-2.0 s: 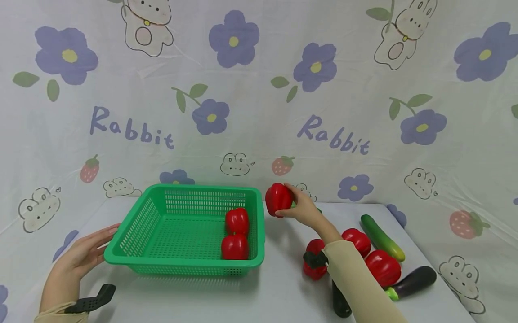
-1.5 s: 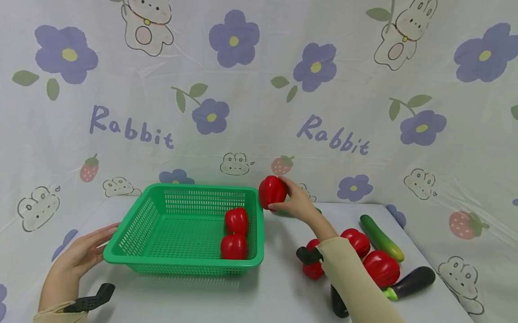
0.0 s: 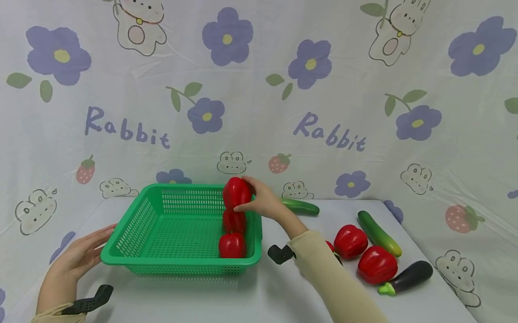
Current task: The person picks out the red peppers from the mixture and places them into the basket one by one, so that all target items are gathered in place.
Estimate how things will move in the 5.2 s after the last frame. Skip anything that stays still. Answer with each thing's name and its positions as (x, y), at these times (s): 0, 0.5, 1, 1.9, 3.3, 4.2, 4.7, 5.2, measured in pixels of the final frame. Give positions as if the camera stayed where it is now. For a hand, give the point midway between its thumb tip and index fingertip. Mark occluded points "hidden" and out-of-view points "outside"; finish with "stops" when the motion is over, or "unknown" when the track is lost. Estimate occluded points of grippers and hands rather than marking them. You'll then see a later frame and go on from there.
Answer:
red bell pepper: (237, 195) (229, 202) (223, 210) (212, 222) (206, 234) (203, 245) stops
right hand: (245, 190) (237, 195) (231, 201) (220, 212) (214, 223) (217, 235) (216, 228) (222, 221)

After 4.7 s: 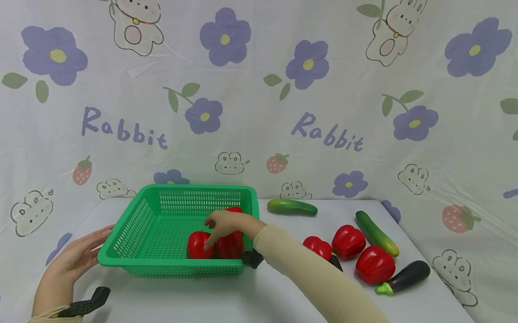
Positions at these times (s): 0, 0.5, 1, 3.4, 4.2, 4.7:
right hand: (214, 229) (220, 222) (232, 210) (334, 218) (343, 226) (345, 229)

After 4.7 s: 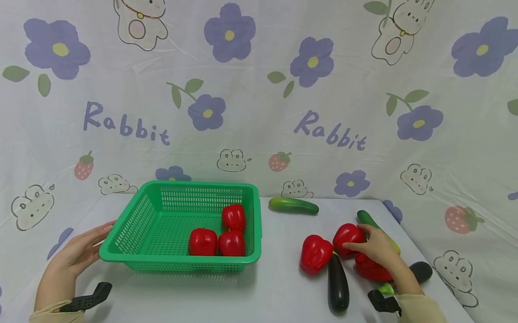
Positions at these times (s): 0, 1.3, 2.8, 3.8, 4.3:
red bell pepper: (349, 240) (346, 236) (323, 207) (290, 197) (274, 194)
right hand: (347, 228) (342, 226) (321, 202) (291, 193) (278, 189)

